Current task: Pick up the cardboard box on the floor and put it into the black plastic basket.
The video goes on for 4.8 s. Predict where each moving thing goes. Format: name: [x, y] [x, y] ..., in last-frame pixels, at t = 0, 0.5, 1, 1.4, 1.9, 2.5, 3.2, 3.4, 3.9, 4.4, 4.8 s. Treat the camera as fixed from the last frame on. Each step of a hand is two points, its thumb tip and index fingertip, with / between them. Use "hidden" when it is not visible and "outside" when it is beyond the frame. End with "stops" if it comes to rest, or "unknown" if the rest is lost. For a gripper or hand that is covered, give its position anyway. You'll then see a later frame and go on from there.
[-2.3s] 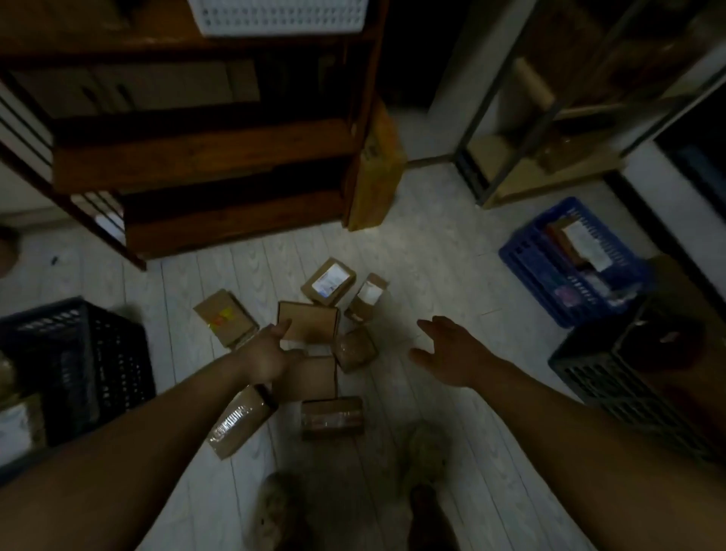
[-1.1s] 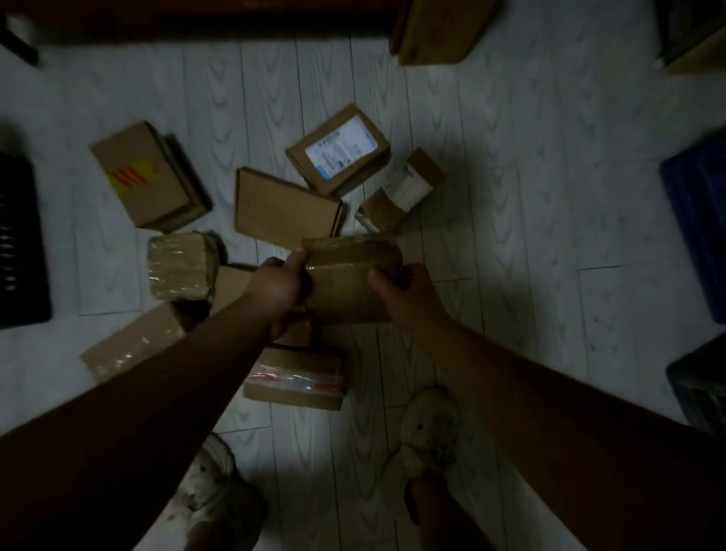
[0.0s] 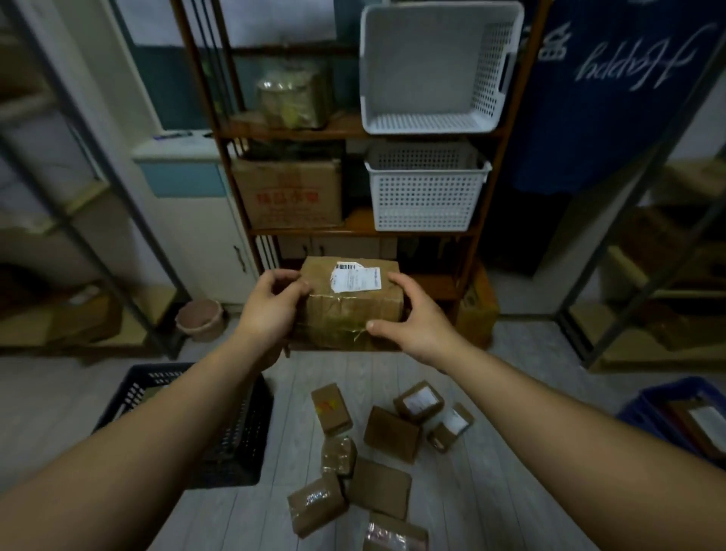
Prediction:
taped cardboard box with small torn label: [351, 300] [143, 334] [36, 332] [101, 317] [139, 383] [178, 433] stops
left hand: [306, 278]/[300, 271] [86, 298]/[99, 284] outside/[10, 301] [40, 301]/[43, 294] [96, 399]/[111, 375] [136, 456]/[147, 424] [136, 443]/[141, 418] [113, 420]/[119, 405] [25, 377]/[33, 351] [40, 356]/[68, 316] [185, 416]/[216, 351]
right hand: [365, 322]/[384, 267] [136, 378]/[160, 287] outside/[41, 291] [64, 333]/[106, 294] [99, 390]/[141, 366] [147, 443]/[176, 421] [137, 442]/[170, 417] [133, 412]/[164, 394] [96, 348]/[135, 334] [108, 376]/[170, 346] [285, 542]/[364, 481]

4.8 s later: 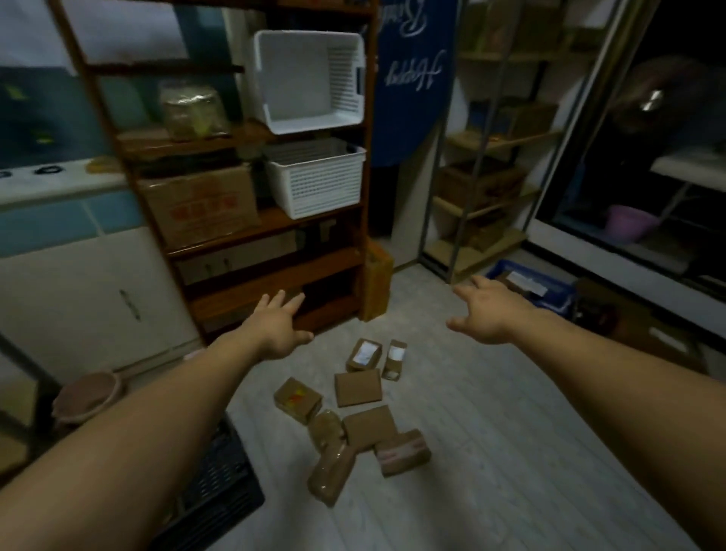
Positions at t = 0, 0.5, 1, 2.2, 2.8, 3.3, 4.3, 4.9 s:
long cardboard box with red-and-white tape: [403, 452] [403, 452] [403, 452] [401, 458] [386, 380] [363, 291] [160, 223] [49, 277]
left hand: [315, 330]/[302, 288] [374, 312]/[360, 286] [378, 336]/[358, 324] [389, 445]/[390, 451] [351, 358]/[361, 371] [339, 289]/[329, 283] [91, 238]/[58, 222] outside
right hand: [444, 317]/[455, 281] [485, 301]/[493, 280] [459, 314]/[462, 302] [405, 435]/[411, 439] [396, 344]/[399, 346] [391, 269]/[389, 254] [214, 237]/[214, 183] [92, 299]/[59, 238]

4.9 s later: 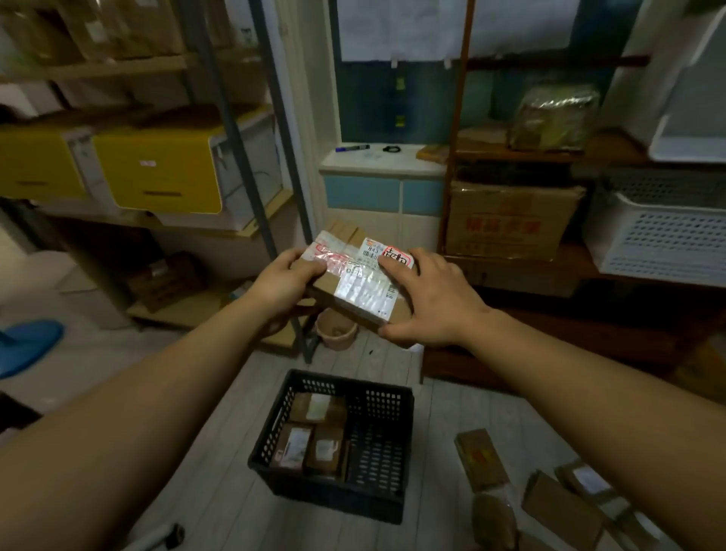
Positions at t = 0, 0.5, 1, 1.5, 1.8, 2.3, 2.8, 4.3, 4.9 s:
long cardboard box with red-and-white tape: [357, 279] [328, 297] [337, 346] [363, 418] [356, 418] [354, 416] [377, 425] stops
left hand: [326, 259]/[320, 248] [314, 293]/[314, 278] [324, 350]/[327, 343] [337, 426]/[332, 405] [337, 440]/[335, 412] [337, 438]/[335, 411] [336, 440]/[335, 414] [320, 384]/[313, 352] [441, 385]/[439, 328]
right hand: [377, 327]/[381, 250] [341, 338]/[352, 281] [336, 373]/[347, 335] [364, 439]/[367, 406] [362, 438]/[368, 412] [353, 438]/[362, 404] [370, 439]/[363, 411] [387, 385]/[405, 366] [606, 488]/[640, 451]

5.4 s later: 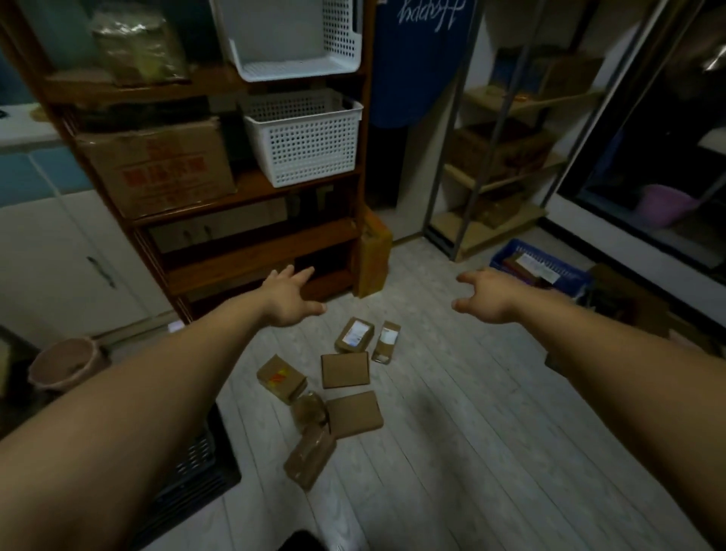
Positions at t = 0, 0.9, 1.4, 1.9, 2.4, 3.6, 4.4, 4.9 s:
flat cardboard box with barcode label: [345, 369] [345, 369] [345, 369] [344, 368] [332, 316] [76, 342] [32, 379] [99, 416]
left hand: [327, 303]/[311, 263] [334, 301]/[317, 293] [334, 350]/[316, 345] [334, 357]/[325, 362] [309, 311]/[307, 310] outside outside [44, 440]/[38, 419]
right hand: [450, 300]/[459, 273] [396, 286]/[398, 283] [368, 339]/[373, 343] [361, 348]/[366, 350] [354, 295]/[357, 300] [148, 367]/[124, 298] [42, 392]/[65, 344] [100, 439]/[105, 385]

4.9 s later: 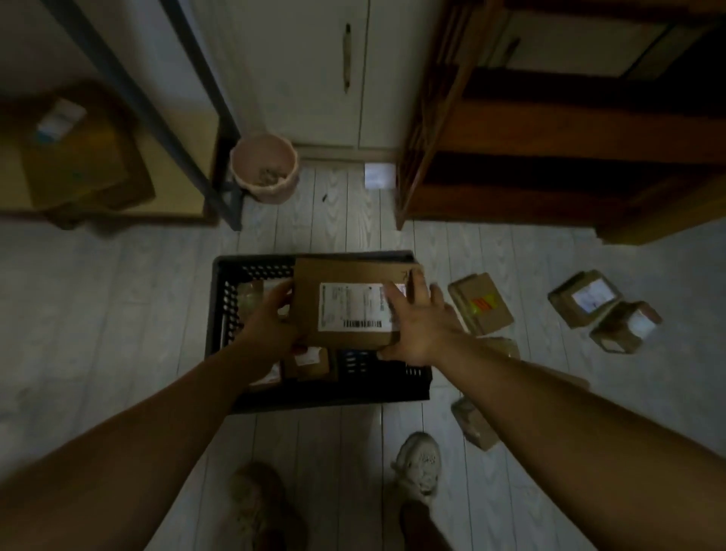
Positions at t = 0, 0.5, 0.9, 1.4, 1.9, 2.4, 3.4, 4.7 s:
flat cardboard box with barcode label: [356, 303] [344, 324] [361, 332] [364, 343] [366, 342] [368, 339] [362, 339] [453, 467]
left hand: [309, 321]/[298, 279] [308, 344]/[299, 313] [311, 346]/[303, 318] [316, 368]/[307, 329] [314, 369]/[306, 330] [313, 369]/[305, 330] [313, 369]/[306, 330] [348, 468]/[311, 364]
right hand: [375, 358]/[385, 272] [349, 366]/[334, 303] [365, 364]/[349, 313] [370, 370]/[351, 327] [373, 370]/[356, 327] [373, 363]/[352, 323] [372, 356]/[351, 324] [589, 416]/[596, 332]

